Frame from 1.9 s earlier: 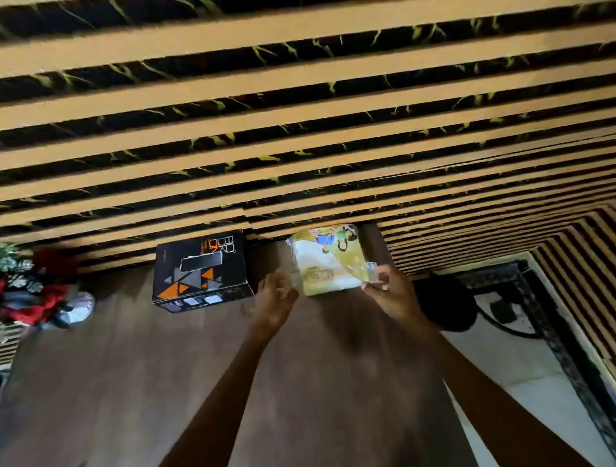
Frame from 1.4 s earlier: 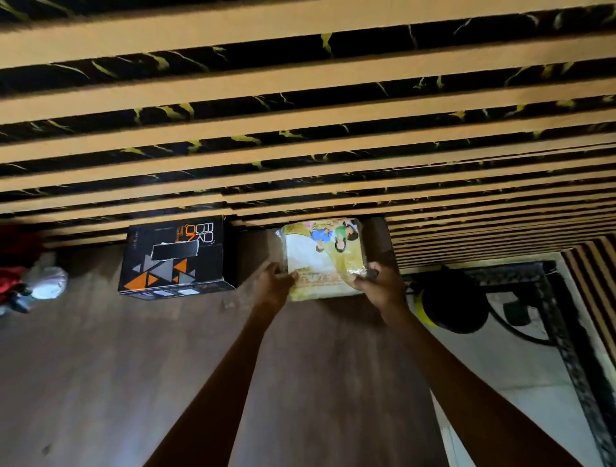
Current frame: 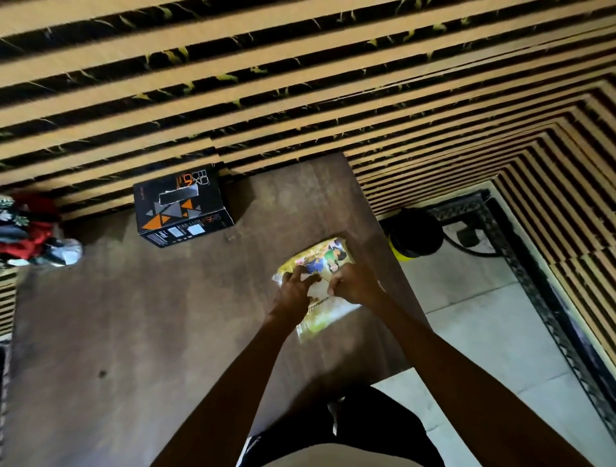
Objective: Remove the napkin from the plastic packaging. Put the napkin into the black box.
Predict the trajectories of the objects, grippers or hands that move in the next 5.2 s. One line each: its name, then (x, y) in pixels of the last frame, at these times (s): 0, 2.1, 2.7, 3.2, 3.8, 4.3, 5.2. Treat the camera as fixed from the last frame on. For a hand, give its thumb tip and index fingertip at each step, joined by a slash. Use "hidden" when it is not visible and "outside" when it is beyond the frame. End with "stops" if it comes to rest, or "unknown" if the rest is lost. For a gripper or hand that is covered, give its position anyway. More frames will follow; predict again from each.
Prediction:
clear and yellow plastic packaging: (318, 285) (340, 290) (320, 274) (334, 266) (337, 252) (323, 263) (323, 263)
white napkins with orange border: (321, 295) (333, 289) (438, 250) (360, 337) (362, 331) (347, 350) (347, 350)
black box with orange and grey triangles: (182, 205) (182, 205) (182, 205) (182, 205) (182, 205) (182, 205) (186, 238)
left hand: (308, 295)/(317, 274) (291, 273)/(288, 275) (272, 280)/(269, 281) (290, 279)/(284, 281) (297, 276)/(289, 271) (262, 280)/(256, 273) (150, 254)/(148, 245)
right hand: (332, 292)/(332, 297) (365, 294)/(357, 300) (445, 273)/(450, 262) (379, 333)/(376, 322) (383, 317)/(387, 304) (341, 271)/(339, 266) (194, 243)/(223, 231)

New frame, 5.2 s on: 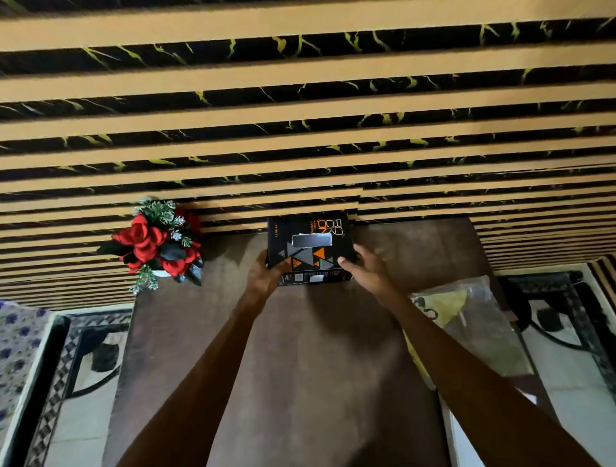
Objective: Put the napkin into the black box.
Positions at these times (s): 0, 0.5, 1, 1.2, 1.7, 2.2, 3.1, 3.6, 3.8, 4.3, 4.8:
white napkins with orange border: (476, 433) (476, 433) (476, 433) (476, 433) (476, 433) (476, 433) (476, 433) (492, 384) (491, 387) (491, 378) (426, 371)
black box with orange and grey triangles: (309, 247) (319, 318) (321, 378) (326, 384) (320, 371) (321, 373) (315, 375) (310, 373) (310, 373) (317, 378) (312, 377)
left hand: (291, 261)/(283, 250) (299, 347)/(282, 324) (300, 422)/(267, 390) (336, 425)/(301, 354) (340, 420)/(325, 342) (341, 421)/(326, 341) (387, 398)/(372, 340) (389, 424)/(360, 338) (389, 429)/(350, 345) (390, 425)/(369, 332) (374, 392)/(371, 331)
right hand: (335, 258)/(349, 248) (364, 352)/(370, 323) (385, 401)/(375, 388) (381, 386)/(378, 385) (376, 373)/(372, 367) (377, 374)/(376, 370) (444, 362)/(453, 351) (498, 384)/(498, 373) (505, 392)/(492, 376) (519, 397)/(474, 364) (450, 369)/(441, 366)

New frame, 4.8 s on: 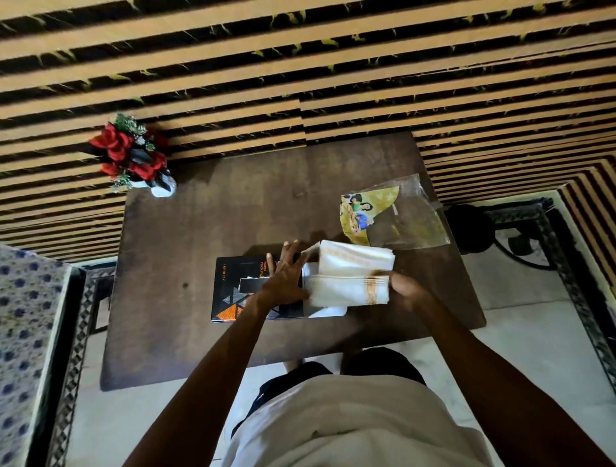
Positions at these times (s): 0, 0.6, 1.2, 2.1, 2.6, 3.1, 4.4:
white napkins with orange border: (350, 275) (338, 286) (333, 285) (313, 287) (263, 285) hidden hidden
black box with orange and grey triangles: (259, 287) (255, 287) (251, 287) (243, 282) (237, 281) (237, 286) (233, 275)
left hand: (308, 295)/(309, 248) (301, 292)/(309, 255) (295, 288)/(302, 273) (239, 324)/(233, 253) (238, 322)/(231, 253) (293, 323)/(288, 255) (231, 283)/(222, 268)
right hand: (377, 278)/(369, 275) (364, 280)/(361, 276) (337, 284)/(343, 276) (311, 284)/(311, 275) (298, 281)/(291, 279) (418, 287)/(436, 296) (288, 277)/(292, 264)

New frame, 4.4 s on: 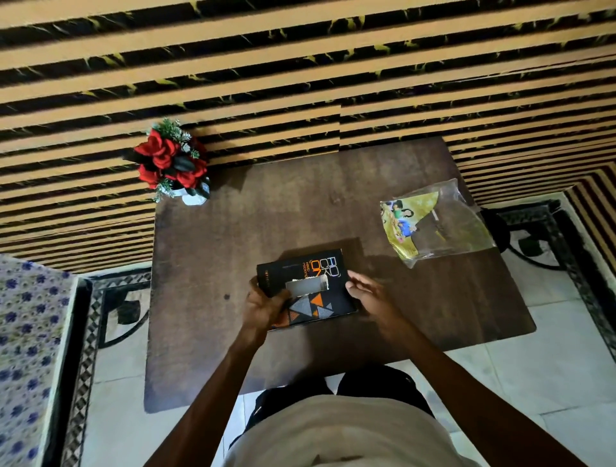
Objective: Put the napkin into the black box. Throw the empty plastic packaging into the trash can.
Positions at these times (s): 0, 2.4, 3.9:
clear and yellow plastic packaging: (435, 222) (495, 207) (483, 225)
black box with orange and grey triangles: (307, 288) (353, 143) hidden
left hand: (288, 295)/(276, 279) (501, 227)/(501, 202) (480, 229)/(477, 226)
right hand: (345, 286)/(345, 272) (509, 202)/(505, 200) (488, 226)/(485, 224)

